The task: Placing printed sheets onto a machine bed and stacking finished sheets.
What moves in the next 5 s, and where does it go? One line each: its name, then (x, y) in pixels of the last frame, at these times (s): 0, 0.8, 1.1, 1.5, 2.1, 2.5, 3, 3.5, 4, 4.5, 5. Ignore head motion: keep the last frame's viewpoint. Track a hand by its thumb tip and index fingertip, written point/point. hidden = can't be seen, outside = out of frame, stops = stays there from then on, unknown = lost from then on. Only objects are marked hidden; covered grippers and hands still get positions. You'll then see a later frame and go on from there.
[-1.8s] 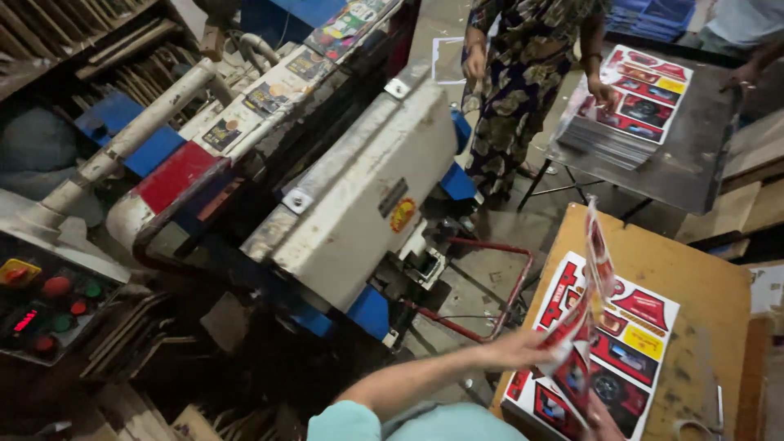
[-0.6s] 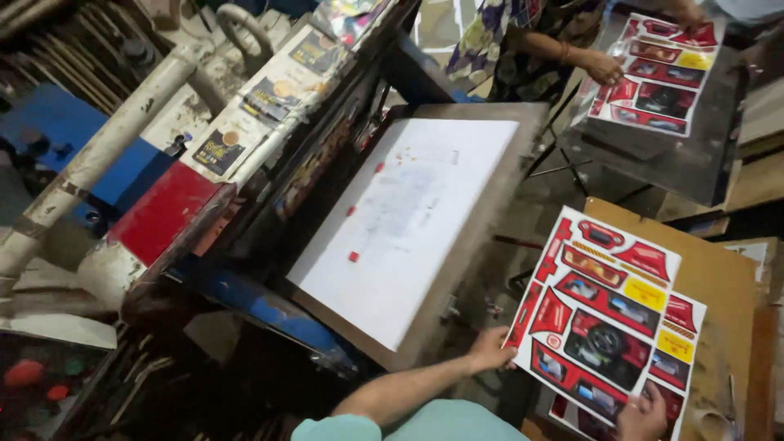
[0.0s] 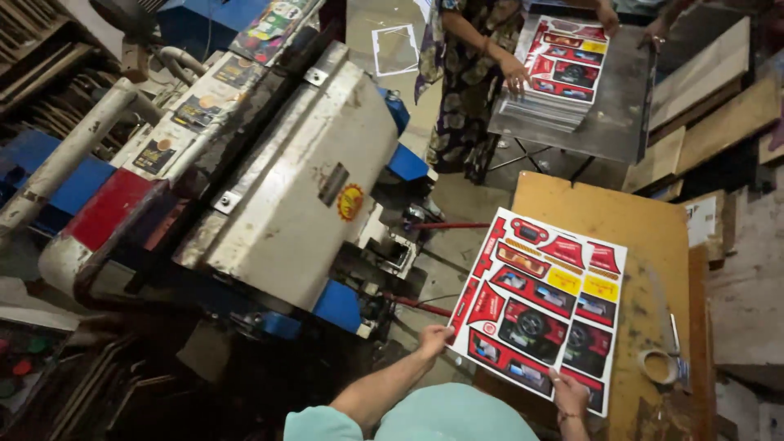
red car sticker sheet: (521, 301) (476, 245) (399, 177) (383, 183) (526, 42) stops
red car sticker sheet: (592, 321) (592, 321) (592, 321) (592, 321) (592, 321) (560, 299) (560, 278) (426, 171) (394, 191) (547, 34) (547, 34)
red car sticker sheet: hidden hidden hidden hidden hidden hidden (563, 255) (563, 255) (563, 255) (563, 255) (537, 265)
left hand: (456, 328)/(457, 336) (431, 275)/(431, 264) (348, 228)/(347, 228) (340, 217)/(333, 218) (321, 236)/(321, 233) (490, 352)/(492, 341) (528, 293)/(519, 295) (354, 211)/(353, 206) (336, 214)/(327, 215) (292, 238)/(289, 230) (478, 344)/(482, 336)
right hand: (551, 367)/(556, 371) (517, 312)/(509, 303) (430, 238)/(433, 226) (410, 232)/(417, 221) (496, 320)/(521, 318) (499, 318)/(512, 323) (577, 338)/(577, 335) (444, 222)/(447, 208) (407, 220)/(411, 211) (473, 308)/(498, 311) (471, 300)/(483, 303)

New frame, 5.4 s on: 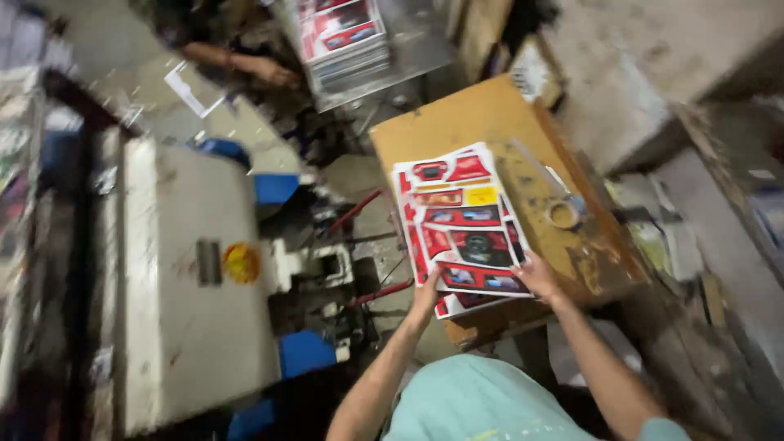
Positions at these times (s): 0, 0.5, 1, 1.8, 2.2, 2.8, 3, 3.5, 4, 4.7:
red car sticker sheet: (461, 223) (265, 241) (231, 227) hidden hidden (111, 279) (111, 279) (127, 248) (200, 160) (263, 50)
red car sticker sheet: (472, 303) (472, 303) (472, 303) (472, 303) (490, 233) (384, 197) (283, 196) (271, 208) (376, 177) (427, 210)
left hand: (438, 268)/(442, 263) (258, 311)/(263, 306) (242, 277)/(236, 282) (296, 298)/(295, 293) (505, 323)/(504, 318) (373, 246)/(381, 251) (276, 279)/(276, 273) (191, 267)/(160, 302) (235, 145)/(232, 133) (251, 84)/(241, 64)
right hand: (508, 269)/(523, 249) (364, 272)/(360, 256) (317, 242)/(316, 224) (453, 288)/(467, 278) (476, 286)/(478, 282) (448, 235)/(440, 231) (363, 244)/(353, 231) (332, 230)/(330, 215) (446, 203)/(448, 187) (479, 240)/(477, 228)

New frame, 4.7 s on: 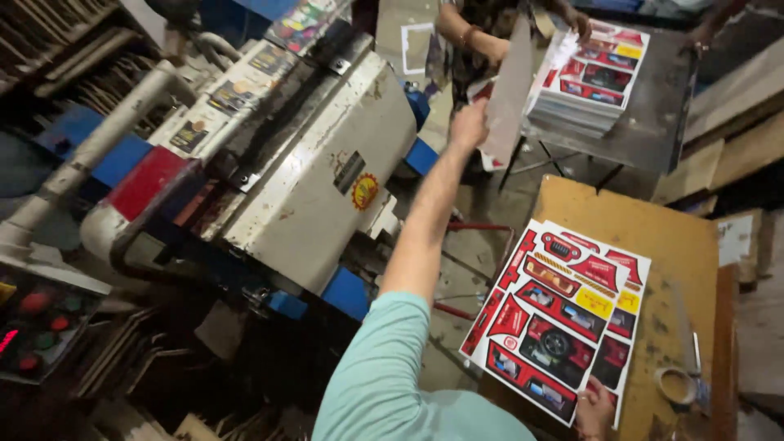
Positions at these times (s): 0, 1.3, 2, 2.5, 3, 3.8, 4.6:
red car sticker sheet: (506, 96) (582, 60) (582, 60) (582, 60) (582, 60) (582, 60) hidden
red car sticker sheet: (548, 318) (402, 209) hidden hidden hidden (520, 30) (520, 30)
red car sticker sheet: (622, 316) (622, 316) (622, 316) (573, 314) (531, 275) (397, 206) hidden
left hand: (483, 120)/(488, 100) (353, 238)/(346, 239) (340, 261)/(341, 258) (497, 380)/(490, 369) (494, 316)/(496, 306) (337, 228)/(332, 229) (405, 257)/(405, 248)
right hand: (581, 388)/(587, 374) (433, 256)/(441, 246) (509, 361)/(529, 355) (499, 347)/(507, 350) (555, 360)/(550, 340) (421, 247)/(428, 236) (485, 325)/(502, 332)

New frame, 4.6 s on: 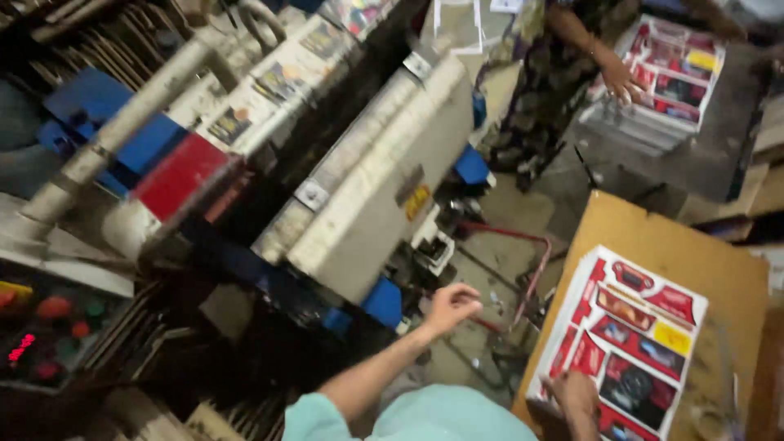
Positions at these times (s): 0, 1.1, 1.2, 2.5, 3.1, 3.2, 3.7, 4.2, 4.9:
red car sticker sheet: (631, 343) (549, 231) (517, 223) hidden hidden hidden (643, 85) stops
red car sticker sheet: hidden (631, 358) (631, 358) (631, 358) (633, 357) (608, 305) (455, 187) (423, 201) hidden
left hand: (477, 306)/(476, 296) (464, 289)/(461, 278) (440, 275)/(438, 266) (482, 322)/(480, 314) (590, 368)/(580, 357) (581, 341)/(574, 327) (401, 245)/(399, 240) (383, 235)/(375, 237) (448, 288)/(446, 286)
right hand: (542, 378)/(558, 386) (548, 338)/(548, 316) (522, 317)/(524, 295) (557, 385)/(569, 391) (637, 419)/(644, 413) (612, 380)/(605, 362) (484, 271)/(490, 253) (462, 262)/(465, 253) (539, 365)/(552, 371)

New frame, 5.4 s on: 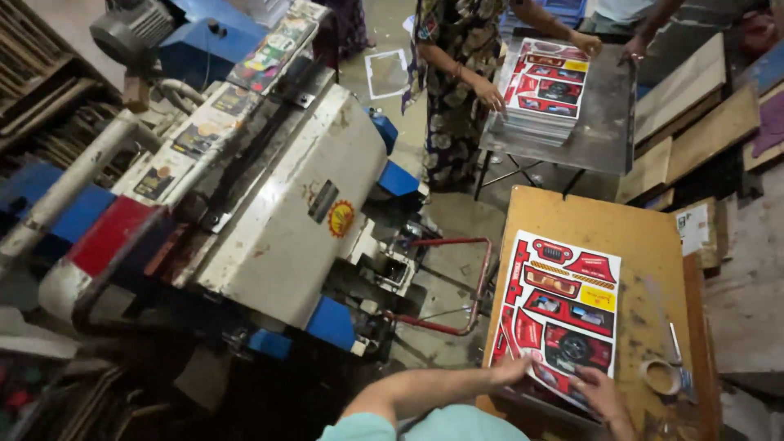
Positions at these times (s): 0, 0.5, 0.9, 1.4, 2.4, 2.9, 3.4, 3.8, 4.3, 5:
red car sticker sheet: (557, 318) (470, 247) (371, 192) (354, 207) hidden hidden (517, 50) stops
red car sticker sheet: hidden (587, 297) (587, 297) (587, 297) (556, 301) (516, 252) (393, 213) (390, 212) (529, 54) (529, 54)
red car sticker sheet: hidden hidden hidden hidden hidden (568, 279) (568, 279) (568, 279) (568, 279) (539, 279)
left hand: (535, 354)/(533, 376) (432, 281)/(437, 280) (326, 252)/(325, 251) (320, 254)/(319, 257) (538, 363)/(543, 351) (493, 282)/(493, 286) (339, 240)/(333, 241) (332, 239)/(327, 243) (314, 247)/(314, 244) (510, 324)/(512, 328)
right hand: (572, 378)/(577, 369) (510, 315)/(505, 295) (406, 250)/(413, 238) (397, 240)/(402, 234) (539, 343)/(536, 338) (531, 304)/(521, 294) (408, 238)/(411, 227) (409, 241)/(410, 235) (505, 332)/(527, 337) (553, 337)/(559, 333)

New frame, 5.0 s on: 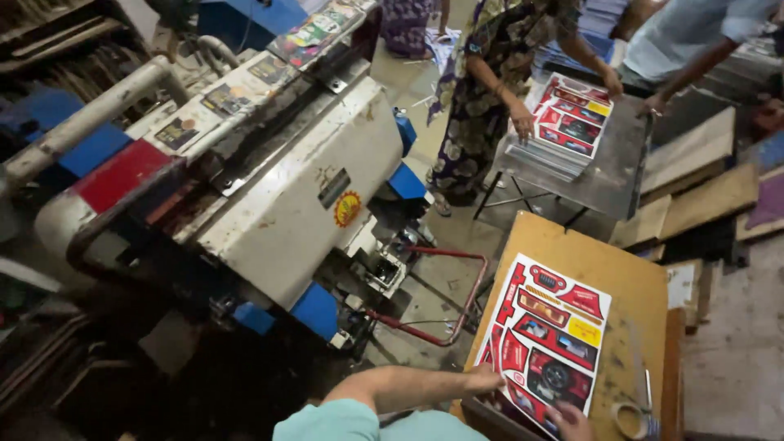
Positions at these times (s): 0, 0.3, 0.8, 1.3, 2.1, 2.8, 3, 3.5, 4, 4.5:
red car sticker sheet: (548, 343) (558, 311) (433, 182) (392, 207) hidden hidden hidden (576, 102) stops
red car sticker sheet: hidden (529, 307) (529, 307) (529, 307) (529, 307) (526, 308) (462, 248) (376, 204) (353, 203) hidden
left hand: (510, 385)/(511, 390) (523, 341)/(512, 335) (354, 234)/(351, 224) (338, 232)/(335, 232) (415, 298)/(416, 290) (513, 333)/(509, 329) (439, 280)/(438, 277) (330, 235)/(324, 235) (300, 243)/(296, 242) (378, 253)/(379, 250)
right hand: (547, 404)/(554, 401) (560, 384)/(556, 373) (438, 261)/(442, 248) (415, 254)/(420, 246) (485, 363)/(499, 367) (554, 389)/(559, 380) (494, 325)/(491, 306) (400, 255)/(409, 249) (425, 251)/(431, 248) (484, 348)/(496, 350)

